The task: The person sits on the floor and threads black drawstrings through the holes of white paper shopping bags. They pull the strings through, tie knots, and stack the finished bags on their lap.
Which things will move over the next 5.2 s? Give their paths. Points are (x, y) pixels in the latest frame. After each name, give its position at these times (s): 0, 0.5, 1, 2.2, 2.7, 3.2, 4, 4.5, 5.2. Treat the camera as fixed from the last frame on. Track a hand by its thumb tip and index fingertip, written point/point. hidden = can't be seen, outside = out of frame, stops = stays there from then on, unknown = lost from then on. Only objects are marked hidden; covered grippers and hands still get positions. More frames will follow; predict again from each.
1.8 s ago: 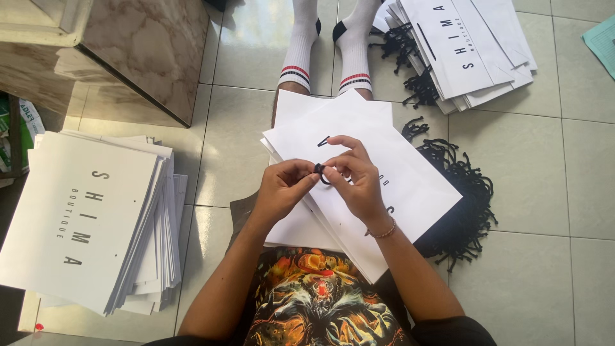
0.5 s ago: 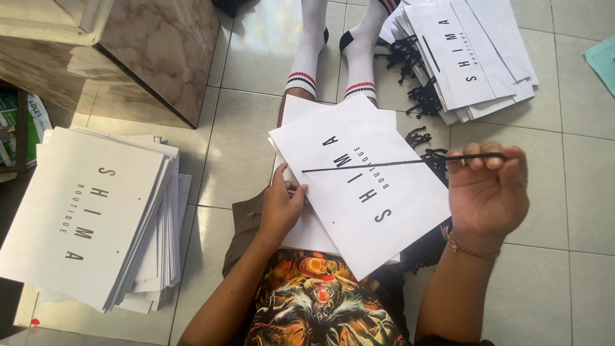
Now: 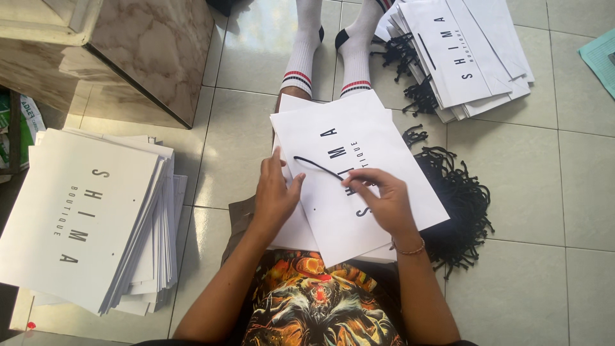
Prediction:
black drawstring: (332, 173) (331, 175) (332, 178) (339, 185) (336, 179) (339, 180) (321, 180) (318, 187) (322, 189)
left hand: (302, 179)/(278, 150) (329, 191)/(329, 183) (318, 199)/(311, 187) (316, 211)/(314, 200) (322, 207)/(319, 208) (320, 207)/(320, 207) (309, 220)/(316, 222) (318, 201)/(327, 205) (333, 201)/(336, 195)
right hand: (348, 185)/(346, 174) (331, 196)/(331, 181) (323, 198)/(321, 195) (323, 211)/(319, 205) (326, 212)/(322, 206) (329, 212)/(324, 204) (333, 212)/(322, 197) (335, 207)/(336, 189) (339, 200)/(330, 192)

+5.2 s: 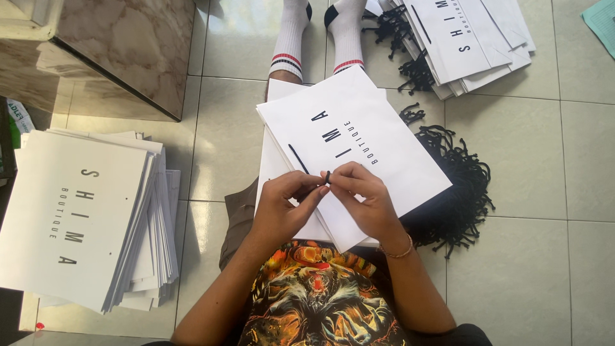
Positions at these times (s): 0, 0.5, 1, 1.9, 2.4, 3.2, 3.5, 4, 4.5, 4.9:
white SHIMA paper bag: (353, 157) (353, 157) (353, 157) (343, 152) (346, 163) (349, 174) (355, 181) (353, 175) stops
black drawstring: (312, 177) (309, 176) (310, 179) (297, 165) (284, 161) (262, 155) (265, 161) (264, 159) (264, 159) (251, 159)
black drawstring: hidden hidden hidden hidden hidden (435, 137) (410, 150) (368, 168) (370, 169) (362, 164)
left hand: (325, 189)/(327, 182) (316, 187)/(320, 185) (327, 205)/(326, 195) (304, 178)/(292, 164) (251, 149)/(266, 150) (306, 187)/(294, 174) (303, 203)/(292, 196) (314, 179)/(315, 172) (303, 183)/(296, 171) (282, 171)/(272, 155)
right hand: (331, 187)/(321, 179) (317, 185)/(322, 186) (333, 191)/(327, 190) (406, 116)/(412, 107) (429, 127)/(417, 124) (448, 140)/(444, 136) (380, 156)/(379, 131) (315, 184)/(313, 172) (307, 182)/(303, 182) (296, 161)/(297, 161)

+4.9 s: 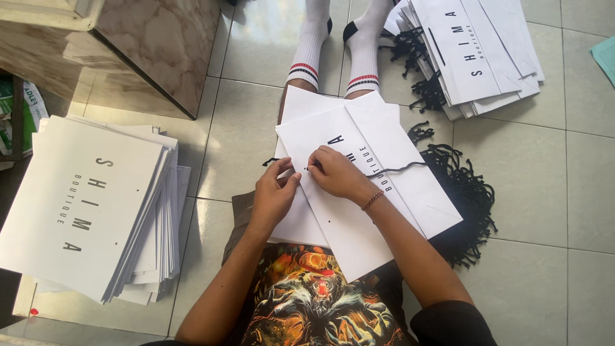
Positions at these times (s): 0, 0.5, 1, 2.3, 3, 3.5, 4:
white SHIMA paper bag: (368, 183) (369, 185) (373, 190) (375, 192) (374, 197) stops
black drawstring: (375, 175) (373, 174) (375, 178) (371, 182) (324, 182) stops
left hand: (298, 174)/(288, 159) (299, 169)/(298, 163) (306, 174)/(309, 170) (315, 181)/(311, 174) (310, 186)/(319, 184) (326, 182)/(327, 177) (322, 183)/(321, 184)
right hand: (311, 166)/(311, 167) (304, 171)/(308, 176) (314, 177)/(313, 171) (315, 176)/(311, 173) (319, 187)/(316, 174) (330, 180)/(321, 172) (324, 182)/(328, 184)

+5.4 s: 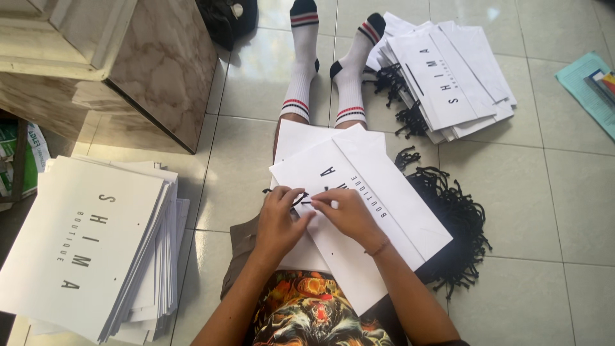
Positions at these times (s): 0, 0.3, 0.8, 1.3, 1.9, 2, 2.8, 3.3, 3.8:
white SHIMA paper bag: (360, 213) (359, 208) (356, 195) (359, 197) (359, 197) (359, 197) (354, 190) (355, 186) (357, 191)
black drawstring: (267, 190) (267, 191) (274, 181) (275, 181) (275, 181) (275, 181) (275, 177) stops
black drawstring: (309, 202) (392, 186) (333, 193) (335, 191) (336, 191) (335, 191) (345, 187) (340, 189) (341, 194)
left hand: (312, 213)/(303, 189) (299, 202)/(284, 181) (309, 193)/(308, 180) (329, 217)/(329, 206) (325, 217)/(320, 192) (324, 217)/(314, 190) (304, 225)/(299, 207) (308, 220)/(304, 206) (316, 225)/(316, 229)
right hand: (312, 202)/(310, 198) (488, 186)/(483, 180) (341, 218)/(342, 207) (336, 214)/(335, 208) (326, 220)/(324, 211) (327, 221)/(322, 215) (318, 219)/(319, 221) (312, 234)/(313, 227) (323, 229)/(316, 227)

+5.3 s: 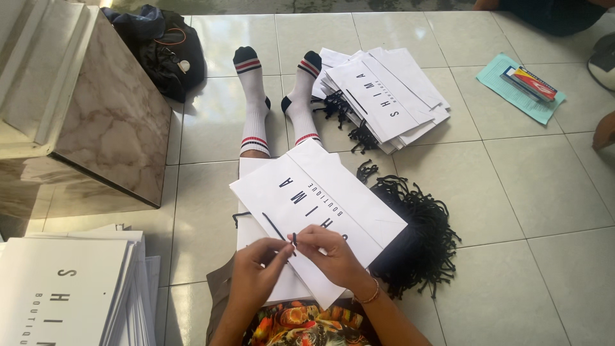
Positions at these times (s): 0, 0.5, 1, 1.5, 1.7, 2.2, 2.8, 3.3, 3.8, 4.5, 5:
white SHIMA paper bag: (319, 216) (319, 216) (319, 216) (319, 216) (319, 216) (319, 220) (319, 227) (318, 217) (318, 216) (298, 207) (369, 136)
black drawstring: (240, 215) (240, 215) (240, 215) (240, 215) (240, 215) (247, 239) (266, 270) (256, 235) (243, 209) (242, 228) (297, 176)
black drawstring: (286, 238) (286, 241) (284, 240) (281, 243) (279, 240) (273, 223) (272, 238) (277, 220) (280, 225) (253, 214) (312, 164)
left hand: (292, 249)/(293, 251) (290, 250)/(295, 255) (299, 250)/(299, 251) (300, 253)/(297, 250) (296, 248)/(294, 245) (259, 230)/(251, 216) (260, 233)/(254, 241) (241, 222)/(235, 215) (283, 246)/(279, 254) (252, 229)/(258, 216) (276, 232)/(286, 227)
right hand: (298, 246)/(289, 243) (289, 246)/(296, 250) (301, 245)/(298, 244) (303, 246)/(300, 245) (300, 242)/(300, 244) (296, 256)/(287, 245) (299, 271)/(287, 262) (305, 254)/(294, 242) (299, 260)/(308, 269) (320, 265)/(320, 287) (390, 196)/(421, 160)

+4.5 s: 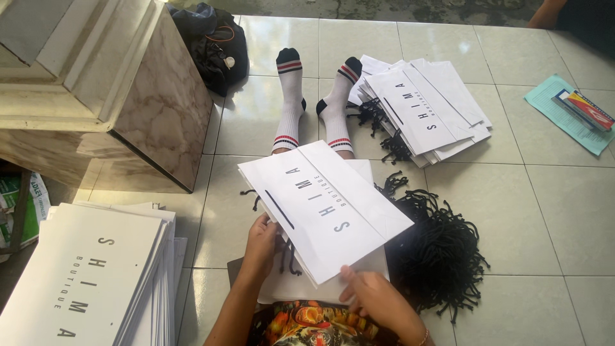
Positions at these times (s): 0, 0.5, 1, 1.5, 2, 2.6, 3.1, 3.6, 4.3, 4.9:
white SHIMA paper bag: (325, 208) (404, 146) (421, 91) stops
black drawstring: (269, 221) (328, 177) hidden hidden hidden hidden hidden hidden hidden hidden
black drawstring: (280, 210) (343, 167) (401, 97) stops
white SHIMA paper bag: (312, 274) (312, 274) (327, 229) (325, 226) (340, 210) (348, 227) stops
black drawstring: hidden hidden hidden (399, 239) (433, 211) (353, 226) (347, 220) (353, 219) (352, 213) (352, 214)
left hand: (278, 223)/(285, 212) (302, 229)/(311, 226) (279, 233)/(262, 218) (278, 230)/(272, 211) (286, 234)/(276, 212) (299, 248)/(290, 235) (305, 237)/(303, 231) (307, 239)/(305, 227) (281, 239)/(277, 215) (283, 230)/(282, 212)
right hand: (342, 268)/(338, 290) (420, 208)/(458, 175) (393, 243)/(399, 228) (395, 244)/(395, 242) (434, 213)/(439, 210) (338, 237)/(337, 236) (336, 229)/(333, 224) (307, 242)/(305, 231) (297, 214)/(297, 215) (294, 212)/(296, 212)

